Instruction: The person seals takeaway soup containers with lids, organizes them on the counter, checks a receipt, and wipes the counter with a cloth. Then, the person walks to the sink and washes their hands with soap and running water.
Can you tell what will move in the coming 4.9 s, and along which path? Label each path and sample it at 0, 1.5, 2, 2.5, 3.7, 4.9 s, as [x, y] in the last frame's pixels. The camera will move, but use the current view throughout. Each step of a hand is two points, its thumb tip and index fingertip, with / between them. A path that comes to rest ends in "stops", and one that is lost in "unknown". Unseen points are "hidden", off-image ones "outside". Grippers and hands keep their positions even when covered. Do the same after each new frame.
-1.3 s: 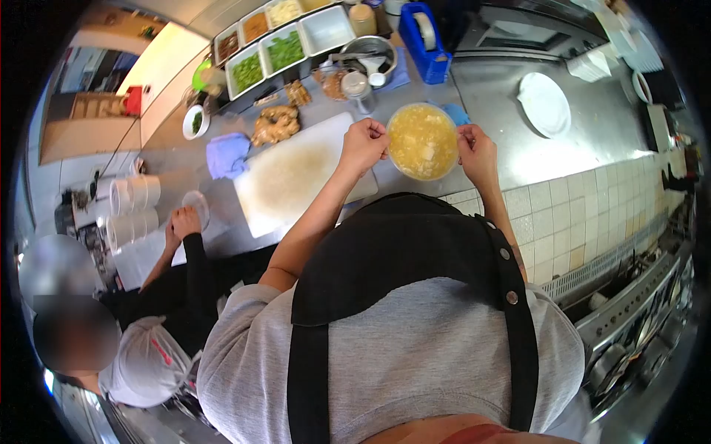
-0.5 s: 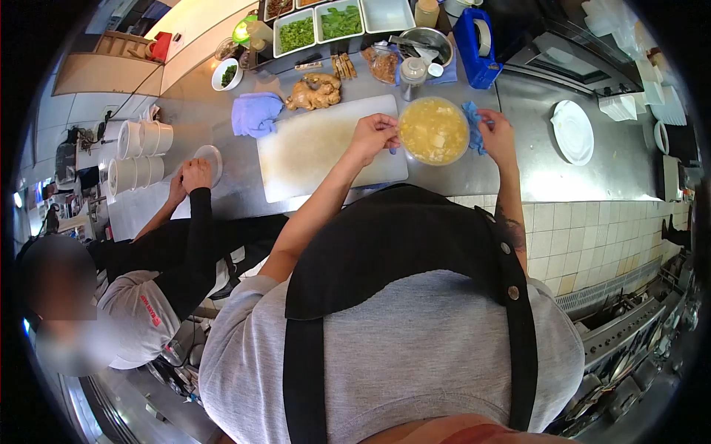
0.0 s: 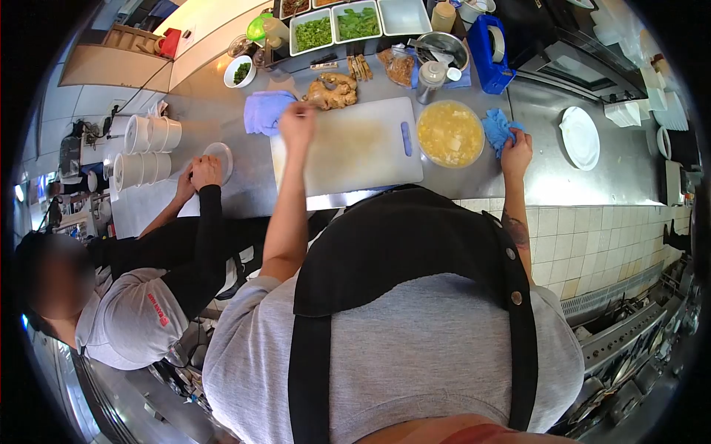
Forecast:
blue cloth: [500, 129] [532, 141] stops
left hand: [310, 107]/[306, 103] [282, 132]/[267, 112] [343, 126]/[332, 104] [376, 117]/[366, 93] [402, 197]/[390, 168] [421, 347]/[432, 326]
right hand: [512, 139]/[513, 129] [531, 161]/[545, 144] [506, 229]/[520, 221] [432, 286]/[431, 292] [381, 420]/[378, 426] outside

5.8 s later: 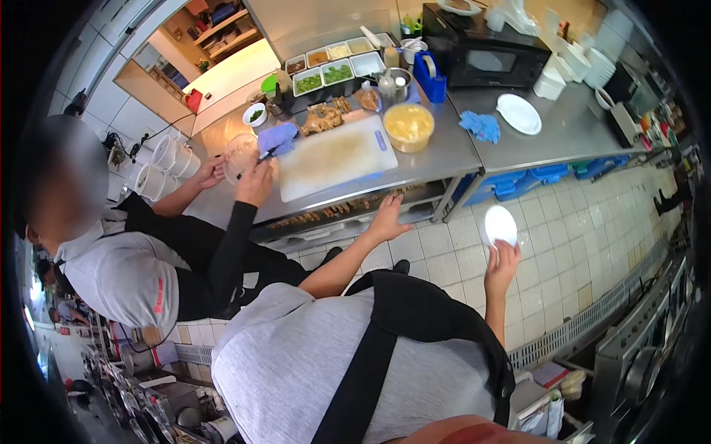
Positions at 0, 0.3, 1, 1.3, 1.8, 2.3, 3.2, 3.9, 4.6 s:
clear plastic tub of yellow soup: [409, 127] [409, 127] [406, 126] [406, 127] [410, 126] [421, 122] [422, 115] [423, 113] [418, 123]
small white bowl: [500, 226] [461, 138] [439, 110] stops
left hand: [409, 228]/[400, 195] [410, 182]/[385, 155] [378, 126]/[379, 127] [382, 122]/[384, 121] [388, 121]/[389, 117] [398, 116]/[400, 111] [400, 105]/[402, 102] [400, 103]/[402, 101] [396, 116]/[399, 112]
right hand: [494, 249]/[496, 244] [464, 154]/[466, 148] [433, 119]/[433, 117] [432, 121]/[432, 117] [437, 120]/[437, 115] [449, 118]/[448, 113] [450, 114]/[450, 111] [450, 114]/[451, 113] [443, 123]/[446, 120]

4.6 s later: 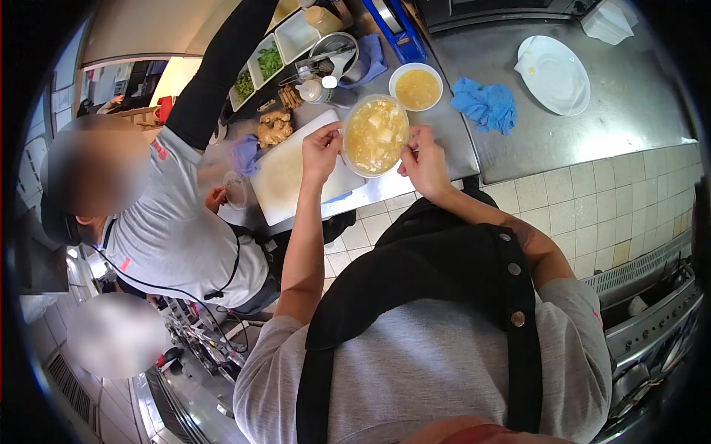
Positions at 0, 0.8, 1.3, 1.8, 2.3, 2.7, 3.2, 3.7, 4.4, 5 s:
blue cloth: [484, 105] [472, 102] [435, 150] [404, 129] [416, 160] [440, 147] [404, 171] [456, 127] hidden hidden
left hand: [341, 136]/[345, 125] [337, 125]/[343, 114] [346, 120]/[353, 111] [343, 122]/[349, 112] [335, 128]/[339, 120] [333, 139]/[336, 129] [331, 153]/[329, 143] [312, 183]/[301, 177] [242, 163]/[234, 159] [214, 183]/[208, 180]
right hand: [403, 147]/[411, 134] [489, 100]/[489, 90] [430, 135]/[430, 127] [380, 108]/[375, 104] [405, 153]/[397, 148] [443, 134]/[439, 118] [420, 170]/[405, 161] [472, 135]/[455, 118] [199, 106]/[191, 91] [206, 94]/[202, 81]

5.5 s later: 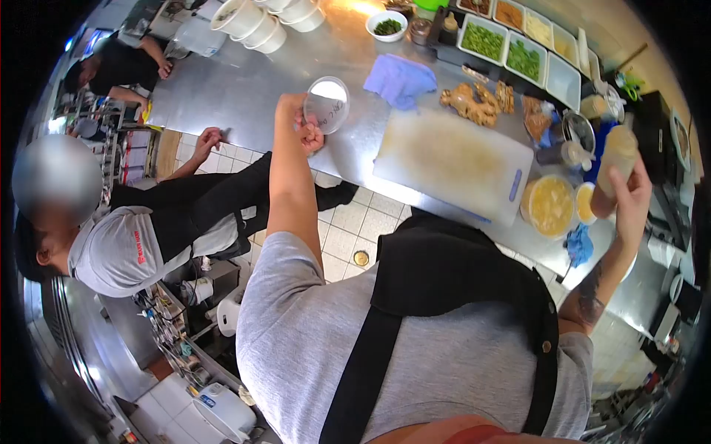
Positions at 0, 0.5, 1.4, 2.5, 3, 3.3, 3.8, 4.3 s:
clear plastic tub of yellow soup: [549, 205] [549, 205] [549, 205] [549, 205] [550, 210] [550, 209] [543, 227] [534, 248]
seasoning shaker bottle: [614, 166] [585, 240] [520, 24] [455, 16] stops
clear plastic lid with handwriting: [327, 105] [341, 102] [356, 139] [557, 210] [562, 216] [562, 216] [550, 232] [538, 250]
left hand: [315, 102]/[313, 111] [323, 77]/[323, 77] [342, 135]/[348, 128] [545, 182]/[546, 178] [561, 206]/[570, 184] [563, 207]/[571, 184] [534, 219]/[525, 200] [529, 272]/[514, 241]
right hand: [611, 167]/[615, 142] [574, 234]/[580, 225] [506, 22]/[531, 13] [590, 238]/[584, 232] [583, 208]/[582, 212] [580, 207]/[582, 210] [566, 248]/[568, 241] [560, 273]/[562, 260]

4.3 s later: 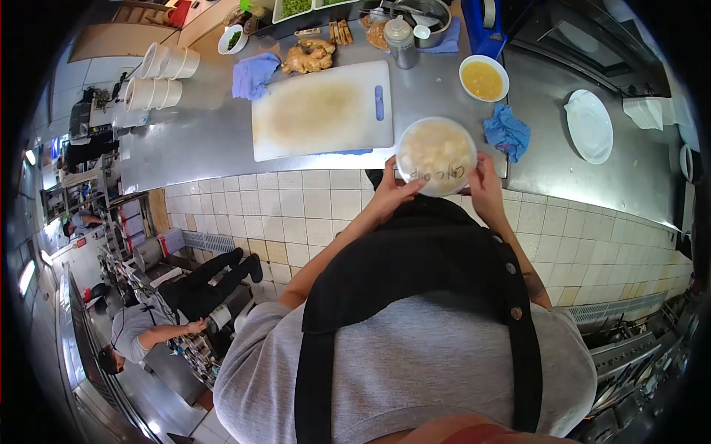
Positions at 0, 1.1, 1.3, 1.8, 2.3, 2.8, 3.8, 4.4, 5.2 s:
clear plastic tub of yellow soup: [435, 157] [301, 133] [292, 126] [292, 102] [215, 97] [203, 83] [217, 30] [229, 26] [229, 26]
blue cloth: [507, 132] [427, 83] [425, 108] [335, 129] [402, 107] [410, 98] [409, 102] stops
clear plastic lid with handwriting: [435, 155] [290, 139] [279, 134] [276, 107] [192, 102] [183, 86] [195, 35] stops
white lidded takeaway container: [156, 61] [156, 61] [156, 61] [156, 61] [156, 61] [156, 61] [156, 61] [153, 45] [159, 26]
stack of white takeaway containers: [182, 63] [182, 63] [182, 63] [182, 63] [182, 63] [182, 63] [182, 63] [178, 49] [181, 32]
paper receipt: hidden hidden hidden hidden hidden hidden [175, 33] [179, 27] [179, 8]
left hand: [423, 183]/[401, 158] [275, 168]/[295, 148] [267, 163]/[289, 142] [268, 137]/[283, 125] [191, 118]/[203, 116] [185, 93]/[186, 98] [197, 42]/[209, 51] [176, 58]/[175, 59] [182, 48]/[186, 50]
right hand: [470, 169]/[469, 154] [431, 81]/[431, 72] [427, 105]/[424, 98] [344, 121]/[328, 117] [413, 114]/[410, 99] [418, 100]/[434, 95] [419, 110]/[430, 101] stops

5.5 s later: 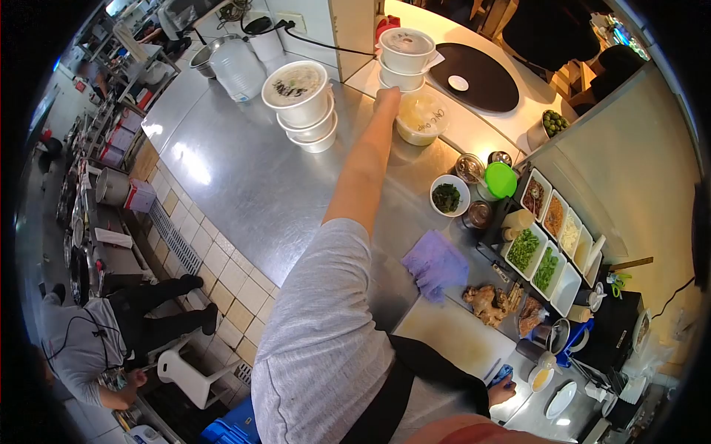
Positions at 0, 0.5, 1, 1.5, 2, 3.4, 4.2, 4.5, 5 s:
blue cloth: [502, 376] [501, 377] [499, 377] hidden hidden [488, 388] stops
white lidded takeaway container: [405, 50] [401, 54] [365, 110] [349, 147] [343, 135] [356, 128] [356, 128] [356, 128] [364, 124]
stack of white takeaway containers: [402, 80] [395, 84] [365, 148] [363, 160] stops
paper receipt: [433, 60] [427, 65] [395, 130] [386, 159] [385, 152] [370, 203] [360, 231] [357, 231] [354, 234]
left hand: [395, 89]/[392, 94] [392, 89]/[392, 95] [346, 148]/[343, 148] [360, 182]/[321, 145] [354, 161]/[330, 144] [357, 201]/[360, 198] [344, 251]/[348, 233] [343, 251]/[347, 233] [341, 249]/[341, 233]
right hand: [511, 374]/[509, 382] [510, 380]/[511, 380] [500, 387]/[505, 377] [439, 272]/[436, 256] [394, 145]/[408, 143] [376, 218]/[372, 219] [361, 262]/[358, 250] [366, 233]/[372, 226] [382, 135]/[381, 132]

